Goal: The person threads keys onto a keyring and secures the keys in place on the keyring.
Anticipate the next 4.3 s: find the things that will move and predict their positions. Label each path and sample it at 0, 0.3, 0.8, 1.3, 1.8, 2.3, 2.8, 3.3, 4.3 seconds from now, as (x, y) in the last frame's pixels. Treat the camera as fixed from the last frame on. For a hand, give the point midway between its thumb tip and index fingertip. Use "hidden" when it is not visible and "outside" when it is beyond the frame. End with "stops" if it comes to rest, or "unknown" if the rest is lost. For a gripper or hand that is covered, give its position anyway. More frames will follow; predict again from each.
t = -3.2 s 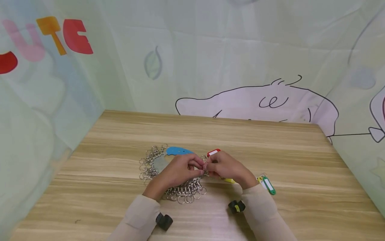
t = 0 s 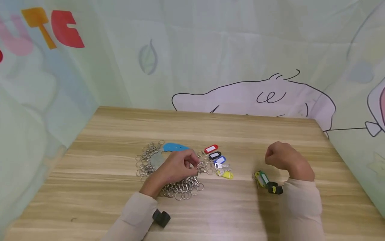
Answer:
key with green tag: (263, 178) (263, 178) (264, 178) (252, 150) (250, 134) (249, 139) (216, 167) (212, 171) (211, 170)
right hand: (259, 162) (257, 166) (259, 166) (246, 140) (241, 124) (231, 129) (196, 160) (194, 165) (195, 163)

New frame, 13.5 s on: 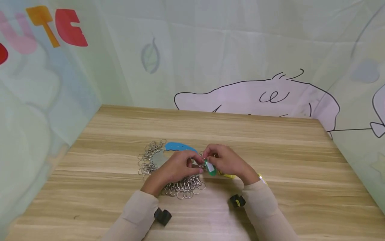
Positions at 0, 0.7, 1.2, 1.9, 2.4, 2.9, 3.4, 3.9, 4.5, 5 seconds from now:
key with green tag: (211, 169) (215, 165) (223, 181) (225, 185) stops
right hand: (199, 158) (208, 163) (213, 175) (221, 175) (200, 180) (201, 181) (215, 171) (250, 158) (253, 157) (252, 155)

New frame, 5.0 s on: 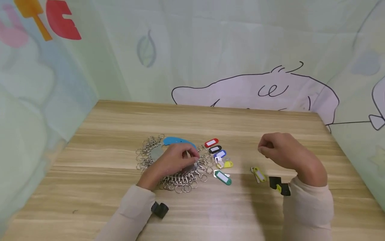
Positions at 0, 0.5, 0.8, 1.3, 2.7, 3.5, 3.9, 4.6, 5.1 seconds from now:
left hand: (191, 159) (195, 175) (195, 177) (195, 179) (190, 173) (188, 167) (188, 164) stops
right hand: (250, 149) (249, 150) (248, 150) (246, 149) (219, 154) (193, 164) (192, 163) (193, 160) (193, 160)

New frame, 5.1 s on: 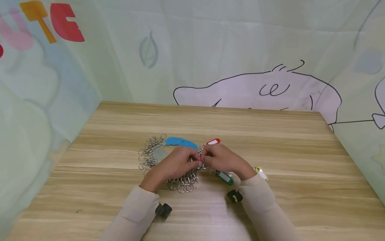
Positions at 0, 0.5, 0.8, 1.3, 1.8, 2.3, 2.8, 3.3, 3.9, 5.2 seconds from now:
right hand: (196, 159) (197, 159) (198, 159) (197, 158) (196, 158) (195, 158) (196, 158) (197, 159) (195, 159) (250, 155)

